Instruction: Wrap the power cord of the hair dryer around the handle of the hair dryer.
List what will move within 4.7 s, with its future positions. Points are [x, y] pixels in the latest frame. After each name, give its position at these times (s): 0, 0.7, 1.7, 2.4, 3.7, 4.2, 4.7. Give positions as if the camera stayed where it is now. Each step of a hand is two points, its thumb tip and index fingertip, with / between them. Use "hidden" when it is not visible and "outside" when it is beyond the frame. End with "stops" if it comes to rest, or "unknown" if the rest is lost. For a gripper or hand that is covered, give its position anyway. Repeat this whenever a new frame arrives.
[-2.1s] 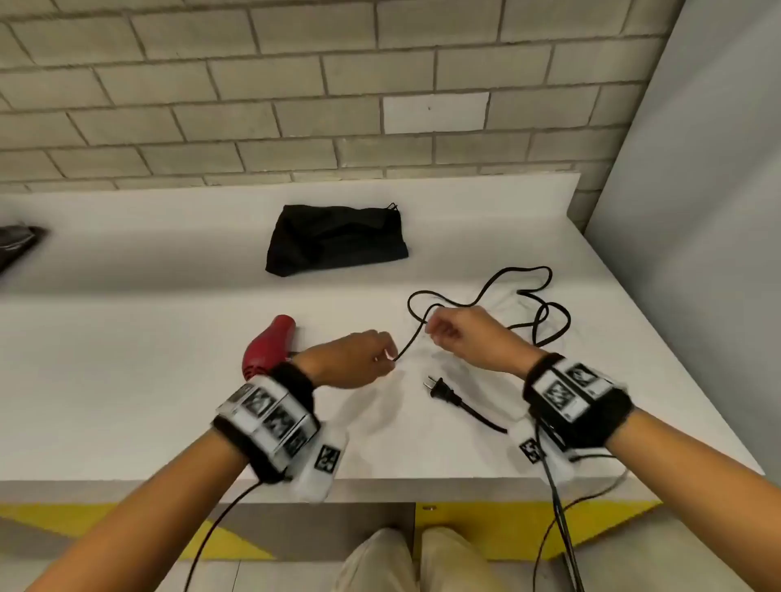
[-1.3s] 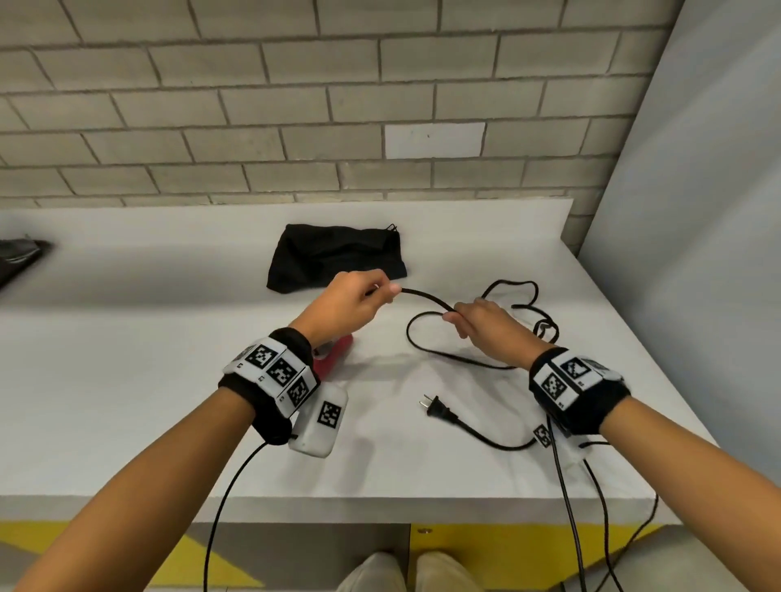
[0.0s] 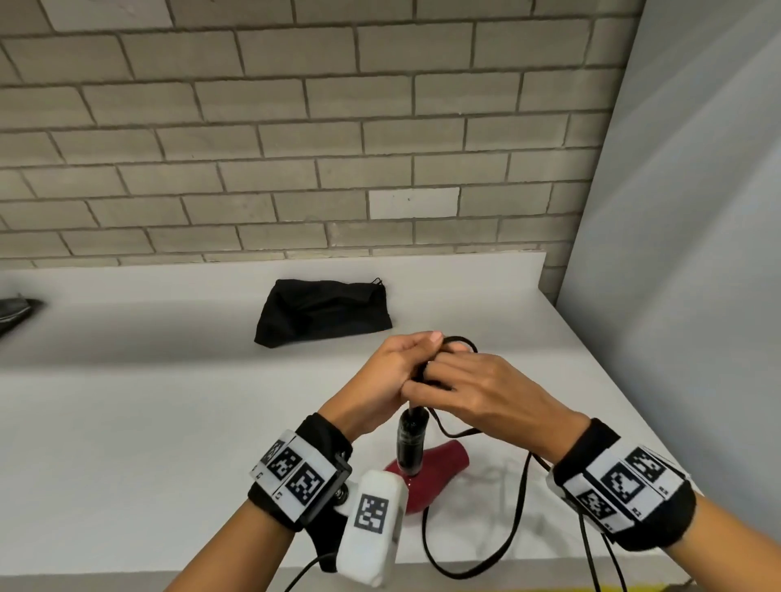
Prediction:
red hair dryer: [425, 474] [342, 442] [321, 421] [376, 470] [400, 441] [389, 465] [384, 466]
black power cord with plug: [470, 427] [493, 419] [476, 495] [492, 355] [502, 444] [496, 480] [513, 435]
left hand: [438, 334]/[463, 354] [389, 310]/[365, 345] [305, 237]/[295, 271] [378, 281]/[373, 320] [445, 314]/[436, 350] [460, 380]/[440, 358] [454, 357]/[427, 375]
right hand: [435, 377]/[407, 384] [501, 383]/[528, 398] [586, 403]/[552, 363] [507, 367]/[488, 354] [452, 373]/[458, 355] unknown

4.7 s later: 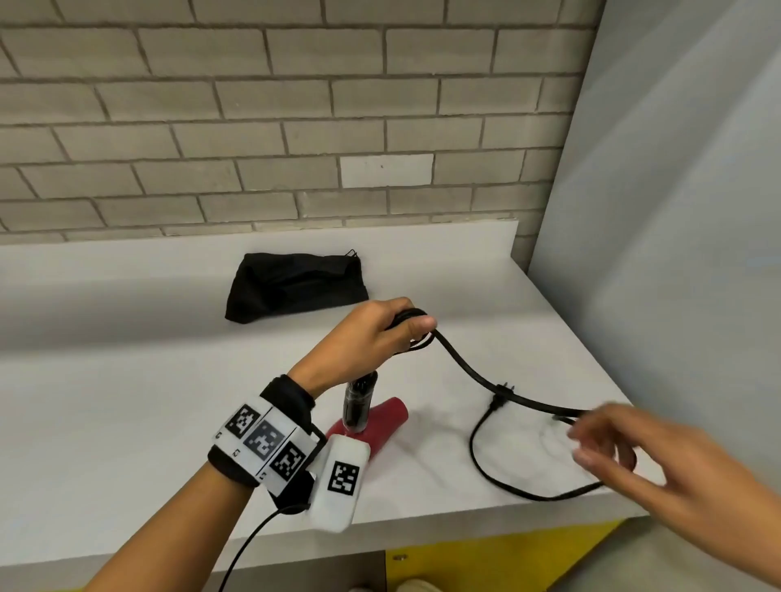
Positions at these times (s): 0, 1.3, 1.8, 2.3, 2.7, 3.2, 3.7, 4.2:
red hair dryer: [369, 427] [253, 387] [351, 401] [352, 421] [399, 445] [397, 461] [404, 462] [412, 443]
black power cord with plug: [494, 388] [463, 297] [428, 264] [427, 293] [430, 316] [432, 342] [419, 315] [420, 303]
left hand: [435, 318]/[408, 338] [249, 212]/[215, 237] [338, 187]/[310, 224] [359, 241]/[354, 276] [420, 285]/[428, 309] [417, 278]/[427, 335] [401, 260]/[421, 304] [399, 285]/[413, 302]
right hand: [581, 480]/[561, 449] [653, 413]/[638, 386] [456, 261]/[432, 286] [507, 318]/[505, 315] [446, 358]/[437, 375] [420, 300]/[435, 277] [422, 294]/[413, 304] [426, 288]/[430, 303]

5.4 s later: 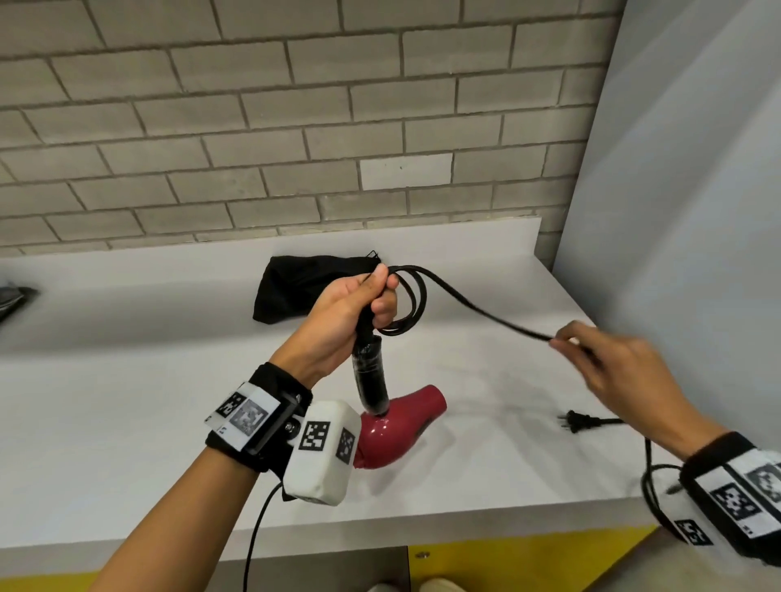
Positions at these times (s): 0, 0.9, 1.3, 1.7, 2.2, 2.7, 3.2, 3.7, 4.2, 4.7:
red hair dryer: [393, 428] [426, 457] [425, 450] [377, 418] [399, 443] [396, 448] [413, 450] [415, 458] [348, 419] [291, 400]
black power cord with plug: [417, 297] [454, 354] [448, 330] [404, 300] [426, 319] [408, 304] [428, 338] [449, 359] [387, 322] [322, 301]
left hand: [385, 266]/[396, 289] [448, 296]/[460, 339] [440, 285]/[431, 329] [383, 267]/[383, 297] [402, 277]/[416, 303] [389, 277]/[398, 296] [423, 287]/[435, 314] [431, 290]/[448, 361] [407, 285]/[374, 322] [330, 262]/[297, 298]
right hand: [552, 342]/[564, 347] [455, 313]/[468, 318] [490, 295]/[496, 311] [591, 323]/[571, 334] [557, 434]/[506, 429] [528, 341]/[527, 327] [500, 386]/[471, 397] [447, 307]/[453, 322] [537, 329]/[572, 329] [559, 353]/[545, 325]

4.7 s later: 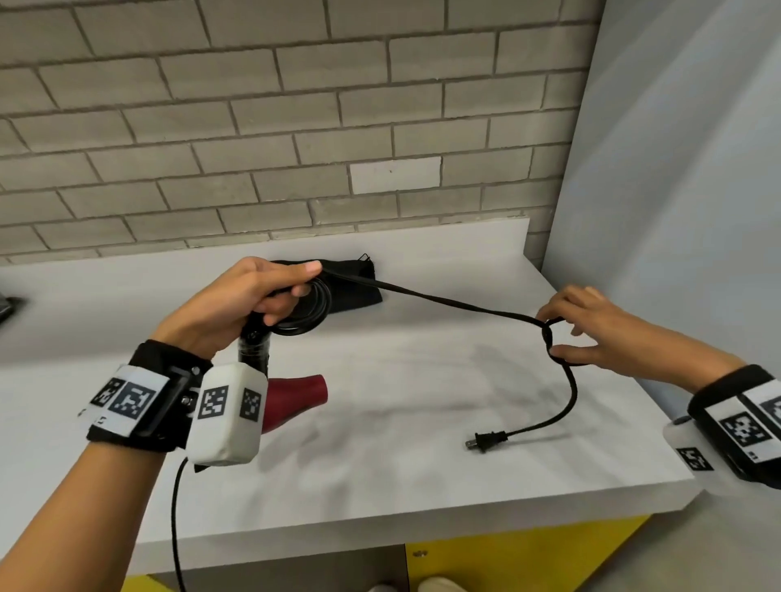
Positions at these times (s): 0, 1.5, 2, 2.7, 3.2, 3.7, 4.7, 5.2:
red hair dryer: [286, 399] [377, 440] [377, 485] [398, 448] [338, 414] [363, 390] [372, 401] [385, 422]
black power cord with plug: [315, 303] [426, 354] [440, 361] [419, 314] [360, 287] [389, 301] [415, 319] [434, 358]
left hand: [322, 264]/[291, 299] [443, 332]/[400, 363] [454, 336]/[433, 375] [420, 281]/[410, 303] [338, 256]/[338, 269] [375, 230]/[373, 295] [411, 283]/[427, 313] [432, 303]/[426, 367]
right hand: [548, 349]/[534, 321] [455, 320]/[432, 319] [481, 311]/[445, 289] [431, 340]/[459, 328] [555, 368]/[539, 385] [534, 289]/[529, 274] [437, 398]/[428, 399] [413, 336]/[439, 309]

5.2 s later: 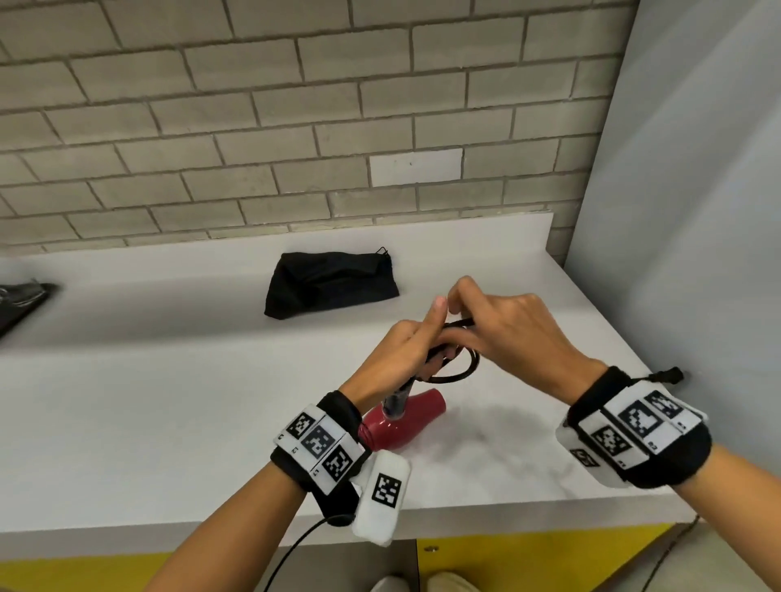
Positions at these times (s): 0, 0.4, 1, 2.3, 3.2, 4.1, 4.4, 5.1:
red hair dryer: [400, 419] [430, 424] [432, 448] [434, 432] [364, 422] [398, 407] [436, 434] [438, 455]
black power cord with plug: [451, 356] [455, 344] [453, 337] [448, 360] [379, 339] [440, 326] [453, 360] [468, 358]
left hand: [452, 300]/[443, 364] [473, 319]/[440, 346] [466, 302]/[453, 332] [456, 317]/[459, 352] [385, 297]/[361, 336] [438, 299]/[437, 324] [455, 322]/[451, 355] [486, 324]/[451, 346]
right hand: [431, 333]/[458, 306] [457, 369]/[454, 334] [459, 344]/[460, 324] [441, 336]/[440, 334] [577, 327]/[557, 315] [430, 397]/[447, 406] [441, 327]/[437, 330] [513, 320]/[514, 315]

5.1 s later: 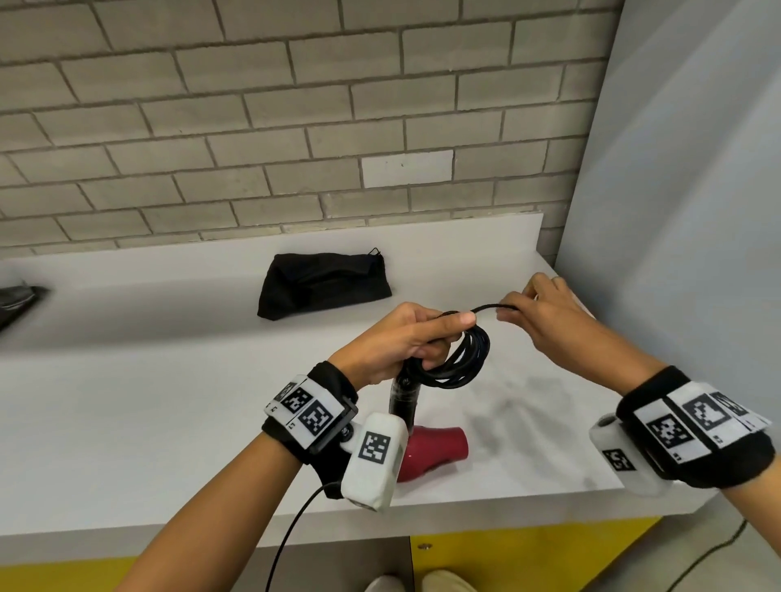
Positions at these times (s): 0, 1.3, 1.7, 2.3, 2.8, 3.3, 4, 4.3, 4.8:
red hair dryer: [427, 449] [402, 398] [430, 420] [441, 422] [428, 408] [421, 406] [425, 396] stops
black power cord with plug: [458, 354] [446, 324] [449, 321] [468, 331] [464, 331] [463, 327] [463, 325] stops
left hand: [474, 320]/[439, 342] [464, 302]/[444, 309] [452, 289]/[439, 307] [471, 298]/[472, 283] [474, 307]/[457, 277] [470, 309]/[457, 284] [471, 306]/[470, 287] [477, 302]/[464, 293] [469, 300]/[457, 289]
right hand: [501, 317]/[503, 312] [480, 300]/[464, 295] [473, 305]/[457, 300] [496, 293]/[462, 307] [463, 360]/[448, 306] [462, 352]/[471, 318] [463, 337]/[481, 339] [473, 344]/[473, 337] [470, 343]/[475, 316]

